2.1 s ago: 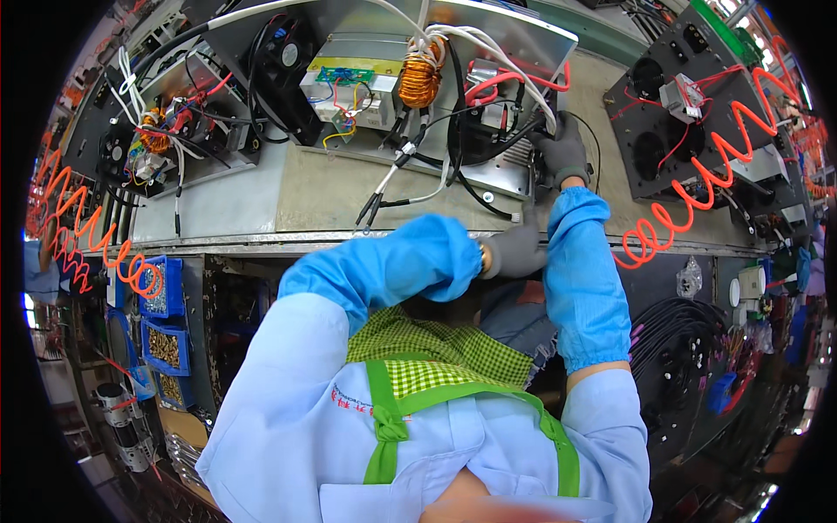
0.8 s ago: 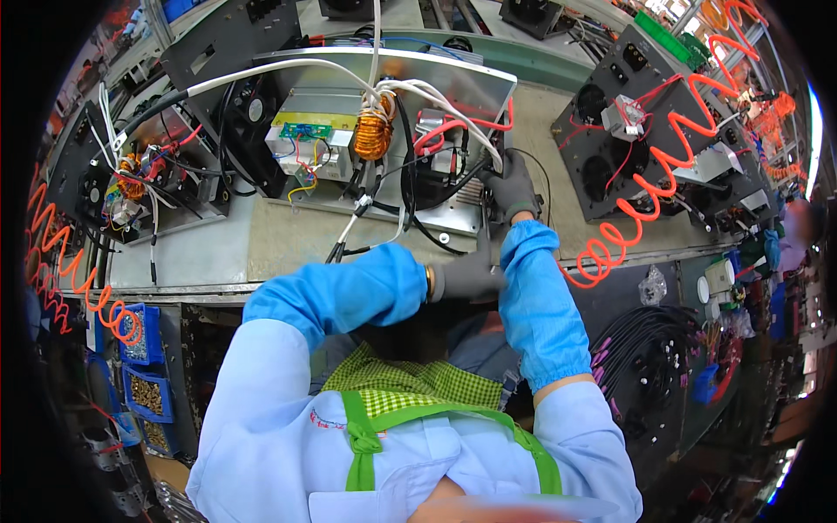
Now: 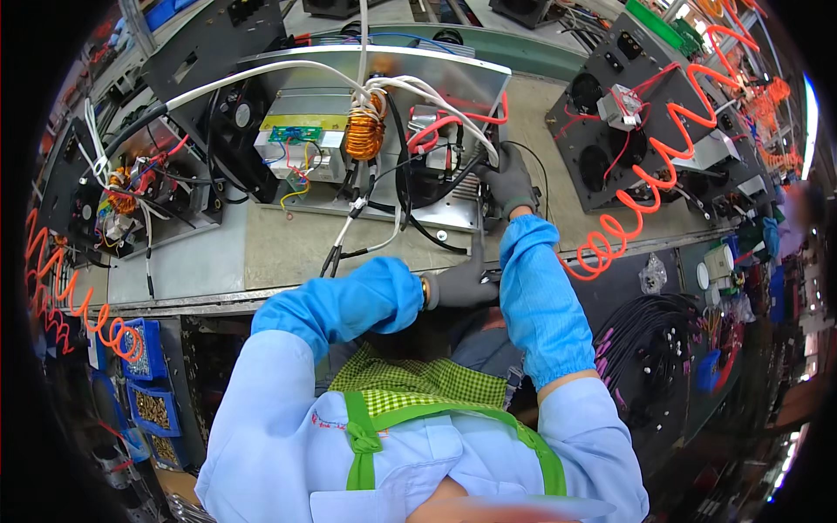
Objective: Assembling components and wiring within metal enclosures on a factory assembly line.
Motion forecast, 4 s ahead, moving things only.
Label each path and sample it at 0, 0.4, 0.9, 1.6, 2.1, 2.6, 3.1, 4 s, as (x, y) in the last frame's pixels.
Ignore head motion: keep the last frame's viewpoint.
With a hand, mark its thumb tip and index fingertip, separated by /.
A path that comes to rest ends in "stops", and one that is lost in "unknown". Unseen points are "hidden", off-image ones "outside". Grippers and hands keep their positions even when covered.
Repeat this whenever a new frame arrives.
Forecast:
silver ratchet wrench: (480, 226) (482, 230) (490, 233) (481, 229) (485, 217) (487, 202) (484, 223) (186, 322)
left hand: (501, 282)/(484, 225) (497, 285)/(484, 234) (510, 274)/(501, 245) (492, 287)/(490, 273) (506, 256)/(503, 238) (506, 253)/(511, 236) (503, 261)/(487, 231) (196, 369)/(179, 360)
right hand: (478, 167)/(504, 146) (481, 170)/(507, 148) (480, 171)/(505, 149) (481, 168)/(506, 145) (481, 167)/(507, 145) (480, 170)/(503, 146) (479, 168)/(502, 144) (495, 163)/(499, 146)

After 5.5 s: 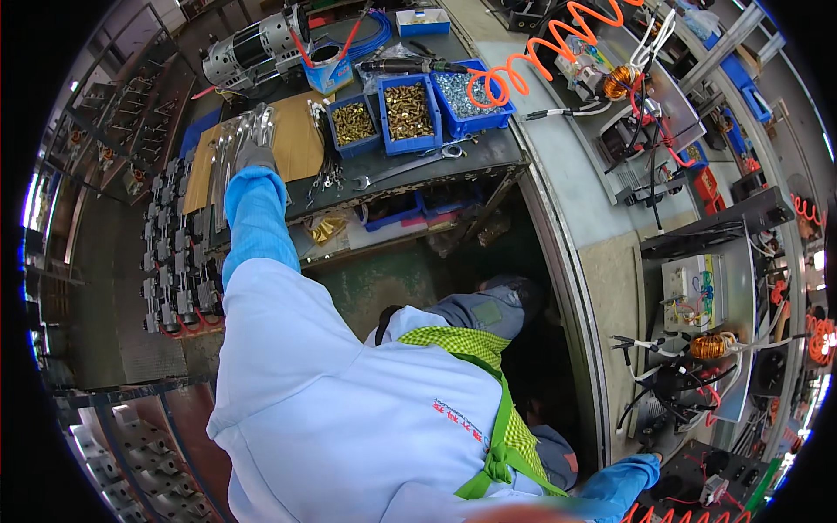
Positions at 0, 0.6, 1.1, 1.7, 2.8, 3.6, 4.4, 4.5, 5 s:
flat metal strip: hidden (531, 204) (609, 486) (643, 411) (648, 391) (643, 391) (637, 394) stops
left hand: (250, 144)/(240, 142) (587, 294)/(592, 291) (618, 438)/(625, 436) (616, 409)/(619, 407) (623, 419)/(632, 415) (638, 418)/(636, 415) (632, 424)/(639, 416) (631, 425)/(639, 417) (627, 423)/(632, 417)
right hand: (676, 415)/(682, 414) (650, 438)/(678, 424) outside (648, 448)/(644, 451) (648, 397)/(645, 401) (647, 402)/(645, 401) (638, 421)/(648, 414) stops

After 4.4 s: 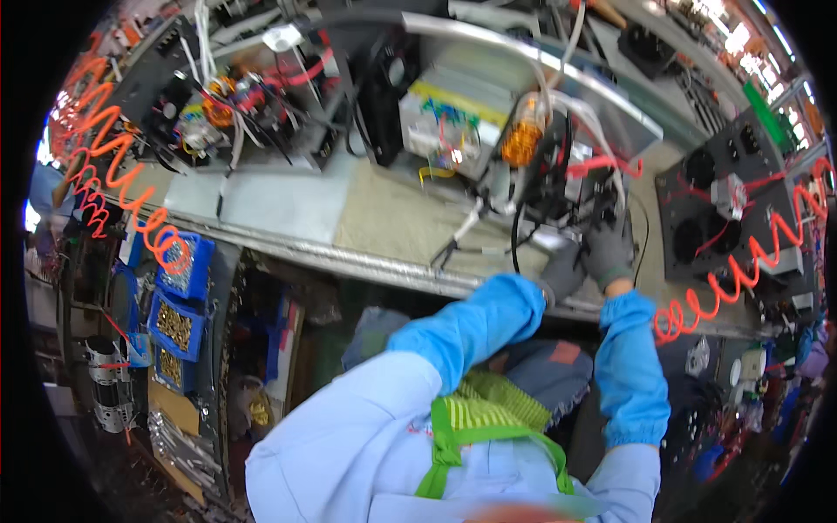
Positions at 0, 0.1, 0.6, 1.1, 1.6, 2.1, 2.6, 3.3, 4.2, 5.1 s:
flat metal strip: (560, 231) (560, 235) (561, 233) (561, 232) (562, 231) (571, 233) (572, 237) (573, 244) stops
gray pneumatic screwdriver: (632, 245) (632, 245) (632, 245) hidden hidden hidden hidden (625, 228) (653, 334) (435, 354)
left hand: (586, 259)/(585, 244) (587, 261)/(586, 245) (585, 260)/(584, 248) (586, 262)/(585, 246) (586, 261)/(583, 245) (428, 296)/(428, 269) (176, 356)/(169, 351) (180, 346)/(174, 340) (181, 357)/(178, 352) (260, 301)/(257, 286)
right hand: (589, 249)/(591, 231) (590, 251)/(590, 234) (590, 249)/(584, 232) (587, 248)/(584, 232) (589, 246)/(586, 232) (591, 244)/(596, 229) (578, 245)/(591, 209) (617, 251)/(637, 239) (642, 376)/(651, 359) (448, 416)/(442, 380)

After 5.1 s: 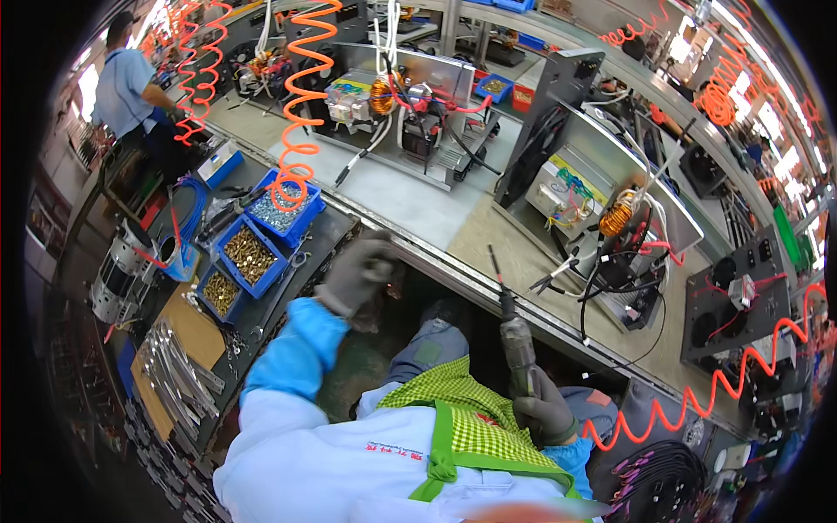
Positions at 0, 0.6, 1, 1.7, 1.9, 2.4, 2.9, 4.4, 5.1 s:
gray pneumatic screwdriver: (519, 353) (521, 359) (523, 358) (526, 357) (524, 358) (524, 360) (536, 354) (543, 305) (534, 296)
left hand: (381, 263)/(386, 249) (513, 258)/(516, 269) (521, 259)/(523, 274) (534, 261)/(528, 278) (536, 266)/(526, 280) (532, 265)/(526, 286) (538, 252)/(538, 268) (563, 239)/(560, 235) (560, 252)/(558, 242)
right hand: (522, 403)/(518, 376) (508, 402)/(515, 380) (508, 398)/(516, 380) (512, 396)/(516, 380) (510, 398)/(515, 382) (513, 400)/(516, 384) (523, 393)/(522, 379) (532, 326)/(524, 318) (518, 307)/(512, 308)

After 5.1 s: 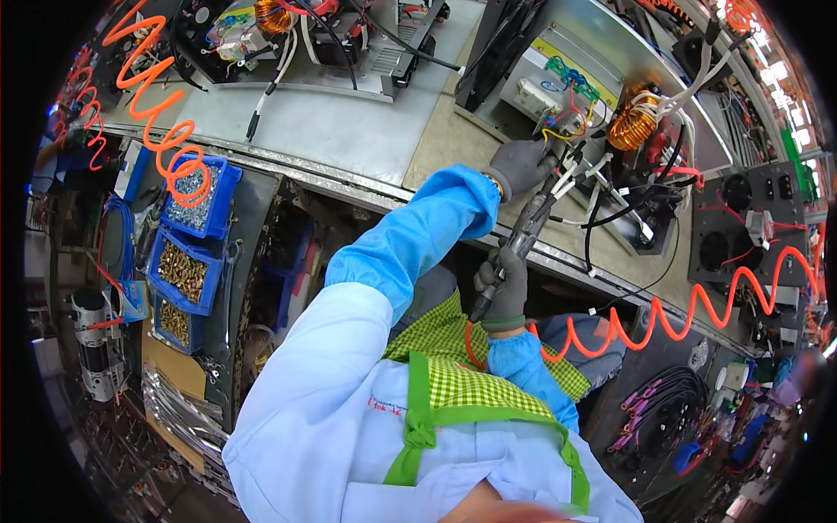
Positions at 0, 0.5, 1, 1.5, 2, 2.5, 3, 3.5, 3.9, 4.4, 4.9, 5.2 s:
flat metal strip: (637, 220) (637, 220) (637, 220) (637, 220) (637, 220) (637, 220) (637, 220) (637, 220) (637, 220) (637, 220) (616, 205) (616, 208)
gray pneumatic screwdriver: (526, 231) (523, 224) (525, 263) (532, 272) (539, 243) (542, 233) (513, 220) (512, 260) (675, 332) (675, 255) (676, 266) (676, 266)
left hand: (552, 162)/(548, 148) (494, 161)/(496, 145) (522, 149)/(522, 167) (540, 162)/(534, 178) (513, 139)/(508, 130) (505, 146)/(502, 128) (505, 151)/(501, 130) (502, 149)/(500, 126) (543, 206)/(541, 188) (614, 227)/(623, 206) (586, 207)/(604, 183) (588, 209)/(602, 188)
right hand: (507, 250)/(499, 248) (511, 238)/(500, 243) (511, 308)/(510, 290) (516, 315)/(518, 299) (531, 276)/(516, 263) (538, 260)/(523, 249) (496, 236)/(488, 245) (497, 307)/(498, 292) (648, 361)/(659, 345) (668, 271)/(683, 264) (601, 227)/(627, 211) (613, 216)/(628, 211)

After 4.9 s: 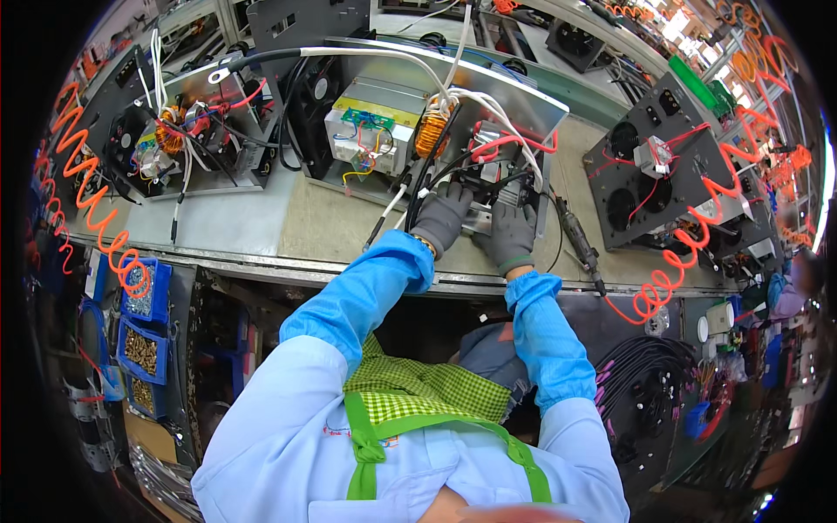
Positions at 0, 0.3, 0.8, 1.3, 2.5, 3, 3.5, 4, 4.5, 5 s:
black and green pneumatic angle wrench: hidden hidden hidden hidden (82, 295) (419, 287) (472, 269) stops
left hand: (457, 223)/(464, 194) (459, 224)/(465, 199) (461, 229)/(466, 202) (109, 291)/(102, 293) (91, 299)/(96, 279) (433, 286)/(441, 296) (486, 270)/(489, 270) (493, 268)/(493, 270) (482, 247)/(493, 259) (472, 275)/(466, 287)
right hand: (477, 236)/(497, 211) (479, 220)/(497, 211) (521, 209)/(538, 193) (533, 195)/(551, 174) (526, 195)/(543, 177) (521, 197)/(545, 176) (518, 195)/(542, 176) (522, 195)/(544, 177) (525, 236)/(544, 218) (471, 291)/(468, 295)

